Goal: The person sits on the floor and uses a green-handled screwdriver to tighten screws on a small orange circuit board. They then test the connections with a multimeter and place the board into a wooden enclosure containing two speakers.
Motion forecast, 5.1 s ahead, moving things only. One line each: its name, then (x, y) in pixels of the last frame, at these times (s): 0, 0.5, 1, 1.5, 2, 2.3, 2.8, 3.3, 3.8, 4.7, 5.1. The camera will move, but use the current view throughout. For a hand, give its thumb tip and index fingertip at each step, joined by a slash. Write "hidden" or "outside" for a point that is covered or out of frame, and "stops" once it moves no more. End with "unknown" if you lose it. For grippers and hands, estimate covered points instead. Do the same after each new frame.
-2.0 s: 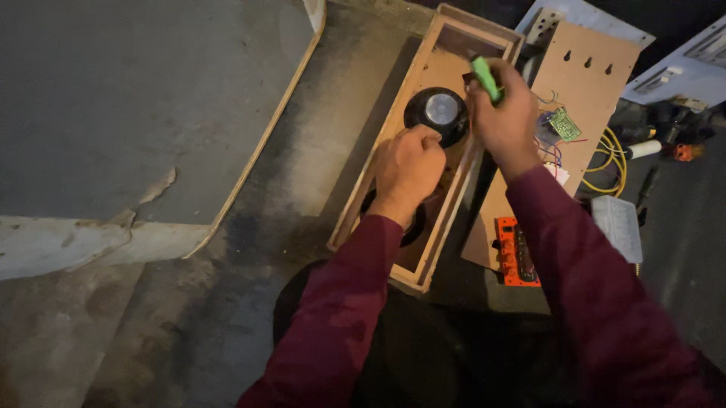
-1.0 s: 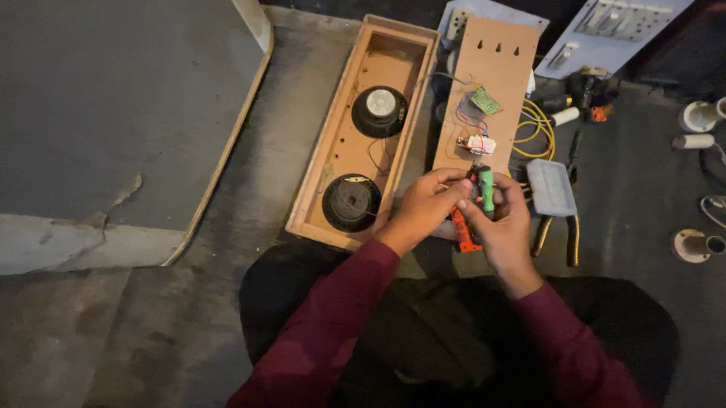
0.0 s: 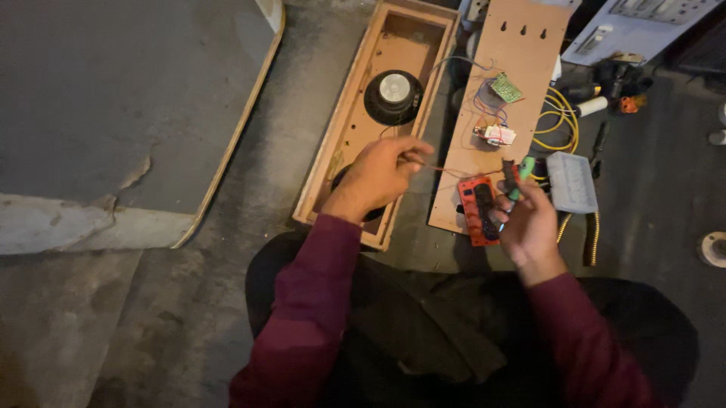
green-handled screwdriver: (522, 178) (516, 178) (490, 190) (462, 190) (467, 187) (462, 189) (402, 154) (398, 145) (398, 147) (413, 149) (460, 189)
small dark circuit board: (510, 175) (504, 179) (474, 199) (447, 190) hidden hidden hidden hidden hidden hidden hidden
thin red and black speaker wires: (448, 171) (437, 160) (428, 169) (426, 164) (422, 182) (419, 195) (383, 179) (387, 152) (387, 156) (392, 170) (418, 181)
left hand: (417, 169)/(428, 152) (396, 149)/(402, 141) (396, 154)/(404, 148) (405, 155)/(416, 150) (404, 181)/(407, 154) (394, 195)/(397, 175) (363, 193)/(357, 188) (376, 152)/(381, 145) (379, 157)/(374, 151) (374, 164)/(382, 160) (397, 168)/(403, 163)
right hand: (524, 183)/(520, 176) (513, 187)/(512, 180) (492, 201)/(488, 193) (445, 193)/(452, 184) (457, 192)/(452, 196) (450, 192)/(447, 196) (404, 164)/(416, 158) (398, 164)/(427, 151) (397, 165)/(425, 150) (402, 161)/(417, 161) (444, 192)/(450, 201)

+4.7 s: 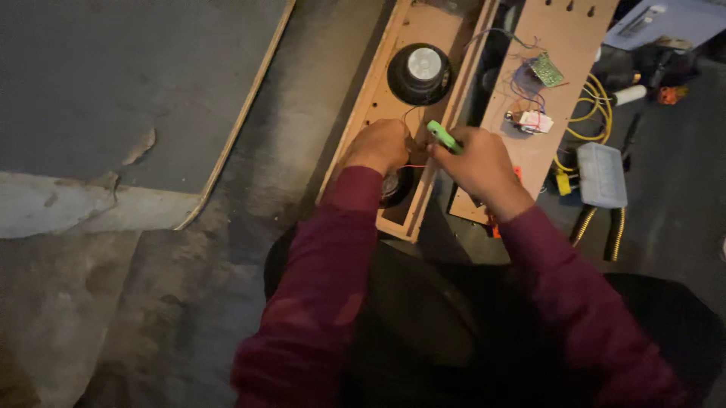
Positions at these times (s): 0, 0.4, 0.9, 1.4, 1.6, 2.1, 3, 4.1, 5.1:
green-handled screwdriver: (444, 137) (489, 183) (481, 191) (472, 198) (471, 196) (485, 191) (479, 191) stops
thin red and black speaker wires: (417, 159) (445, 172) (442, 175) (440, 175) (439, 174) (443, 179) (445, 170) stops
left hand: (397, 151)/(405, 147) (424, 157)/(431, 152) (423, 157)/(430, 150) (425, 154)/(425, 144) (423, 154)/(423, 145) (434, 138)/(439, 130) (427, 146)/(423, 144) (437, 144)/(436, 142) (435, 154)/(421, 150)
right hand: (431, 150)/(446, 151) (472, 186)/(476, 195) (466, 194)/(466, 198) (458, 195)/(468, 201) (458, 196)/(468, 203) (469, 189)/(475, 201) stops

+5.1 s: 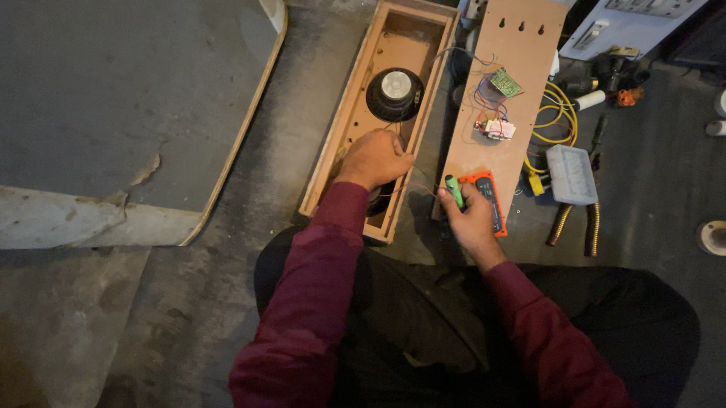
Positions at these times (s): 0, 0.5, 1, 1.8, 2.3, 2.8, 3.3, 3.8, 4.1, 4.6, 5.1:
green-handled screwdriver: (455, 192) (453, 192) (452, 192) (466, 184) (451, 186) (436, 191) (446, 191) (452, 191) (454, 189) (462, 180) (538, 154)
wooden speaker enclosure with black front: (381, 121) (381, 121) (381, 121) (378, 121) (397, 122) (404, 124) (407, 123) (409, 123) (409, 124) (411, 119) (457, 140)
thin red and black speaker wires: (421, 177) (420, 175) (418, 173) (414, 175) (413, 166) (412, 161) (415, 165) (417, 164) (417, 163) (437, 192) hidden
left hand: (408, 160)/(396, 159) (404, 156)/(395, 159) (397, 147)/(387, 146) (350, 136)/(328, 118) (363, 133)/(351, 115) (367, 132)/(355, 116) (376, 131)/(367, 116) (377, 116)/(348, 119) (371, 115)/(348, 124) (400, 123)/(364, 116) (457, 150)/(418, 123)
right hand: (442, 192)/(454, 203) (440, 192)/(452, 203) (440, 192)/(447, 199) (453, 186)/(462, 176) (437, 188)/(445, 178) (424, 193)/(439, 177) (436, 196)/(451, 178) (442, 197)/(456, 180) (439, 194)/(458, 178) (449, 179)/(455, 190) (525, 152)/(520, 170)

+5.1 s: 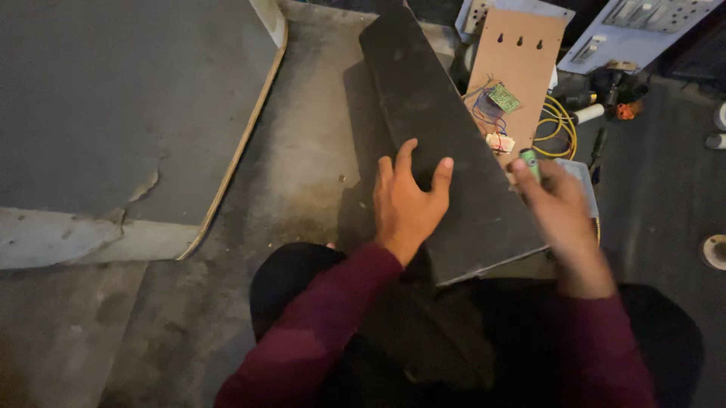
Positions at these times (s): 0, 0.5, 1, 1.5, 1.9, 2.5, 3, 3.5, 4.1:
green-handled screwdriver: (530, 165) (634, 172) (665, 179) (701, 187) (604, 182) (630, 140) (525, 31) (522, 43) (617, 175)
wooden speaker enclosure with black front: (448, 153) (505, 143) (513, 141) (521, 142) (515, 141) (517, 141) (514, 141) (510, 139) (527, 153)
small dark circuit board: hidden hidden hidden hidden hidden (568, 163) (593, 163) stops
left hand: (449, 163)/(411, 137) (534, 224)/(535, 165) (549, 221)/(543, 167) (539, 215)/(531, 170) (525, 205)/(529, 172) (535, 230)/(543, 192) (534, 233)/(539, 200) (533, 235)/(536, 198) (533, 233)/(543, 197)
right hand: (517, 164)/(513, 182) (625, 170)/(631, 178) outside outside/(688, 183) (633, 154)/(602, 164) (660, 122)/(631, 124) (511, 45)/(513, 38) (519, 44)/(531, 35) (613, 183)/(619, 173)

